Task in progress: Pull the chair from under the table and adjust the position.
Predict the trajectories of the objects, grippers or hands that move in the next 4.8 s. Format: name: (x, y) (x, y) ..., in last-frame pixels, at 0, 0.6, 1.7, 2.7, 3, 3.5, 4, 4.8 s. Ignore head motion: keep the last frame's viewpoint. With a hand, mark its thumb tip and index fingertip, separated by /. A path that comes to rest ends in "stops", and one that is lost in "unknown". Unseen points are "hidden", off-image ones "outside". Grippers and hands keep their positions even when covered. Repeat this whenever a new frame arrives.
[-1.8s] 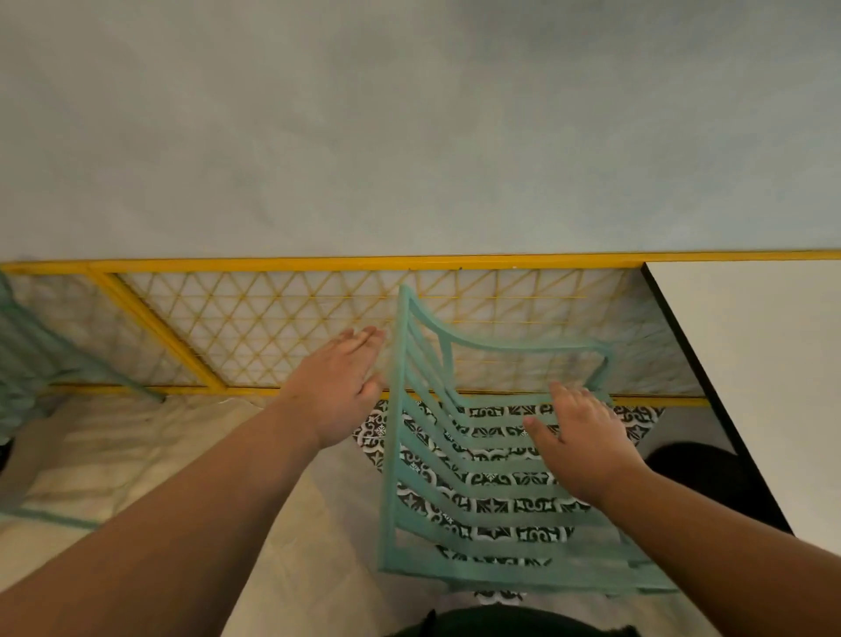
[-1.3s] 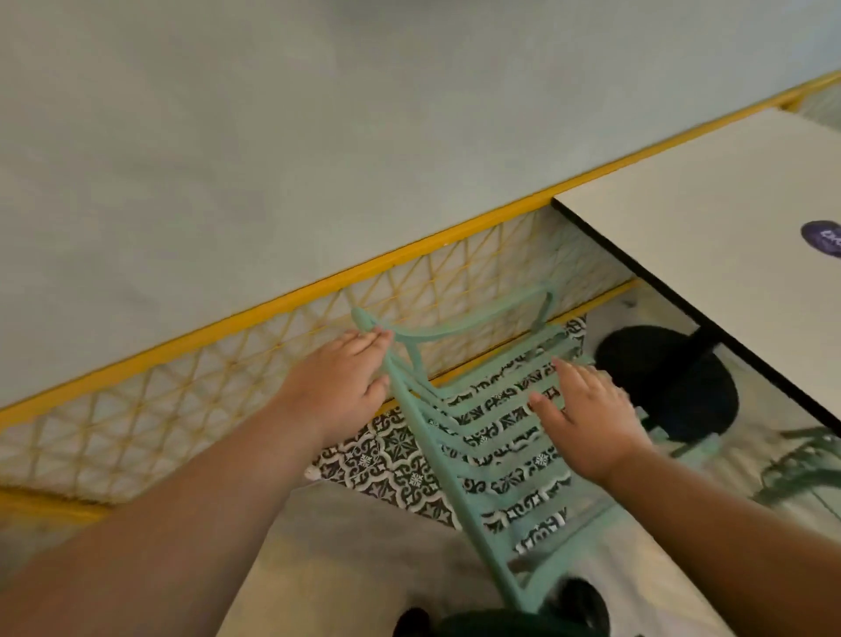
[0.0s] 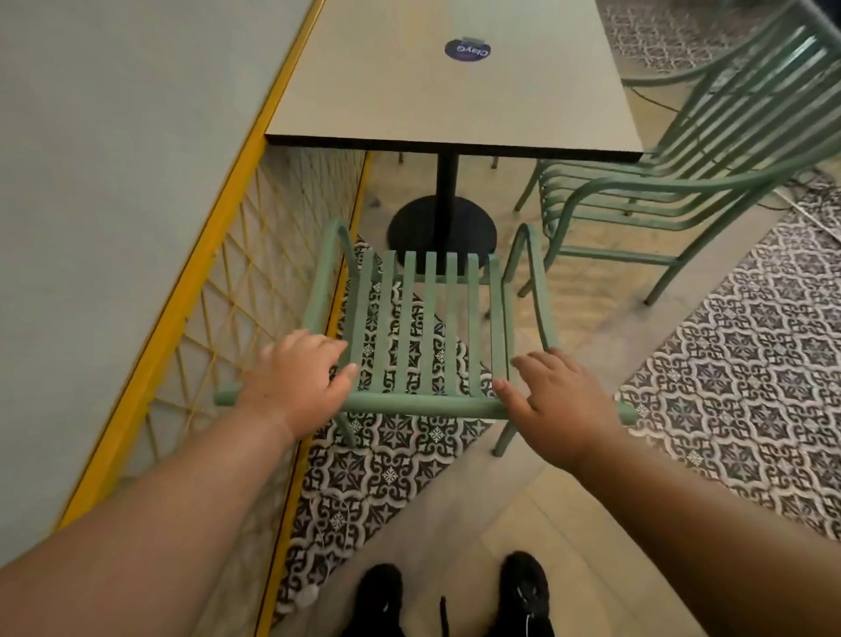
green slatted metal armchair: (424, 348) (420, 334) (416, 290) (409, 276) (408, 274) (420, 252) stops
left hand: (354, 357)/(345, 335) (339, 342)/(319, 368) (329, 272)/(313, 295) (322, 248)/(308, 270) (318, 244)/(304, 266) (349, 247)/(344, 240) (471, 256)/(469, 225) (776, 241)/(767, 210)
right hand: (496, 377)/(511, 360) (474, 349)/(504, 385) (456, 274)/(483, 309) (434, 252)/(466, 285) (427, 250)/(462, 283) (452, 248)/(460, 247) (666, 322)/(694, 287) outside

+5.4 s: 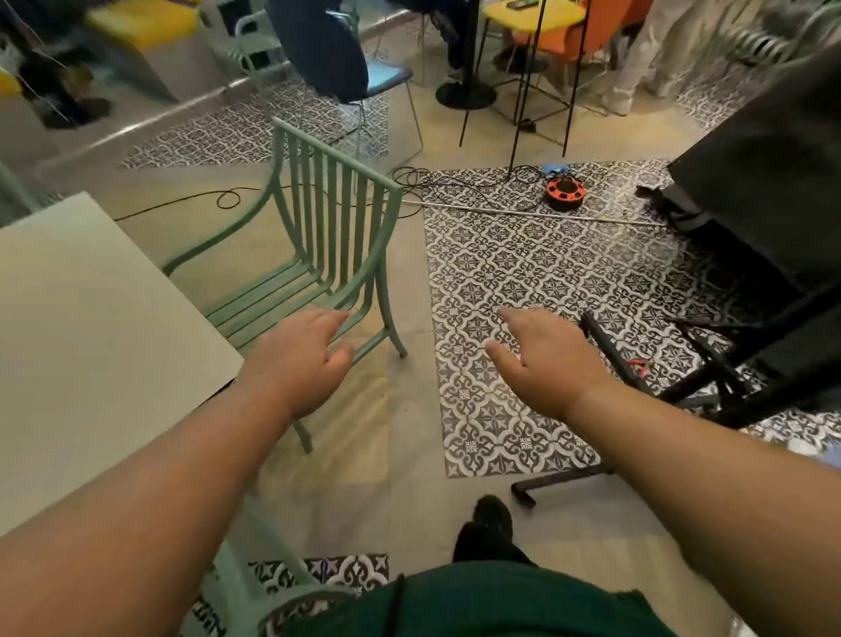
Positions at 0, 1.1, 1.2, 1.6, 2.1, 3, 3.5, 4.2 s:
green slatted metal armchair: (309, 269) (309, 269) (309, 269) (309, 269) (309, 269) (309, 269) (308, 274) (284, 287)
left hand: (350, 338)/(347, 306) (338, 139)/(329, 129) (337, 129)/(327, 120) (363, 111)/(343, 109) (327, 142)/(303, 148) (352, 154)/(340, 177) (345, 164)/(362, 184) (320, 191)/(343, 198)
right hand: (488, 340)/(502, 308) (425, 130)/(427, 121) (423, 118)/(423, 110) (421, 79)/(413, 77) (364, 89)/(347, 90) (296, 112)/(281, 126) (302, 137)/(297, 152) (275, 154)/(282, 153)

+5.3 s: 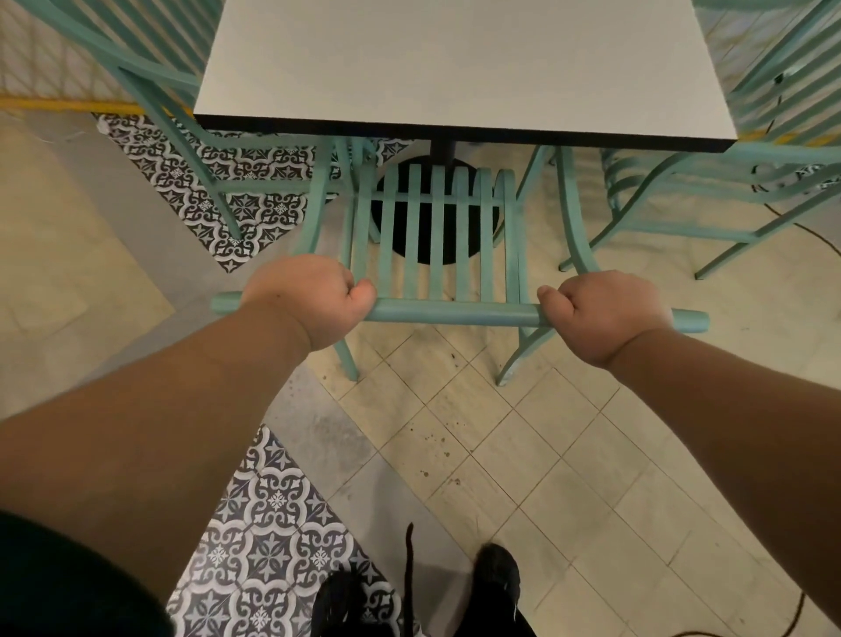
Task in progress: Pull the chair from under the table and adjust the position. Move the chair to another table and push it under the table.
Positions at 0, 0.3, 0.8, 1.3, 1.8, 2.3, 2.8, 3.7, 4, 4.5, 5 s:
left hand: (364, 273)/(331, 310) (362, 275)/(330, 308) (367, 268)/(337, 299) (398, 232)/(381, 249) outside outside outside outside outside outside outside
right hand: (544, 281)/(574, 321) (544, 278)/(572, 319) (542, 274)/(563, 313) (591, 239)/(608, 224) outside outside outside outside outside outside outside

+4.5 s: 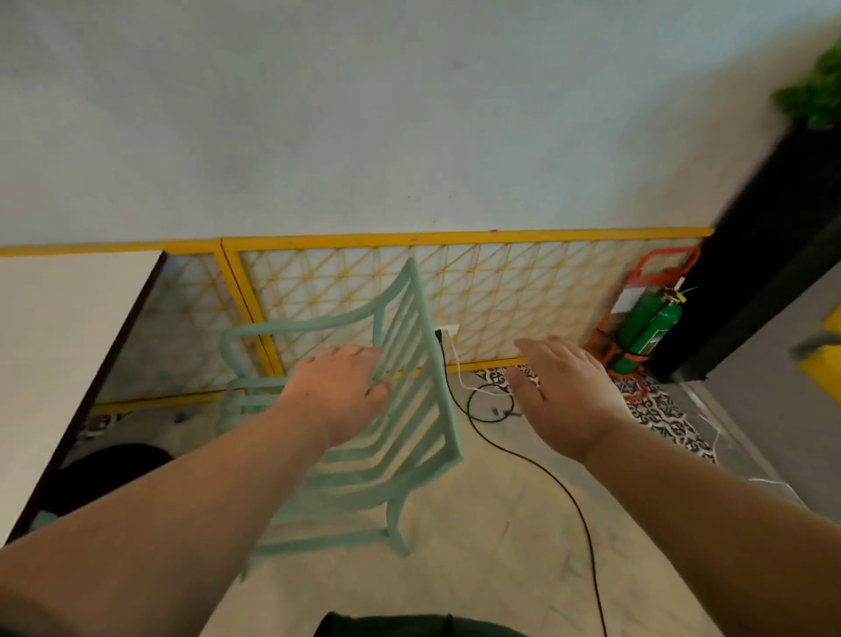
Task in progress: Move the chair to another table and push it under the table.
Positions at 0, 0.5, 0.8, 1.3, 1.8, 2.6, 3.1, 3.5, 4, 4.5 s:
green slatted metal armchair: (348, 433) (348, 433) (348, 433) (348, 433) (348, 433) (326, 415) (286, 409) (278, 406) (274, 406) (270, 403)
left hand: (388, 374)/(380, 348) (437, 311)/(416, 298) (447, 334)/(414, 327) (423, 340)/(385, 343) (430, 355)/(401, 374) (421, 343)/(424, 389) (369, 333)/(370, 378) (359, 332)/(360, 378) (354, 329)/(350, 376) (351, 333)/(352, 388)
right hand: (512, 368)/(518, 342) (528, 268)/(519, 254) (498, 251)/(486, 240) (442, 265)/(423, 263) (418, 290)/(399, 291) (391, 309)/(409, 301) (345, 300)/(365, 295) (336, 300)/(355, 295) (347, 297)/(337, 308) (337, 302)/(351, 295)

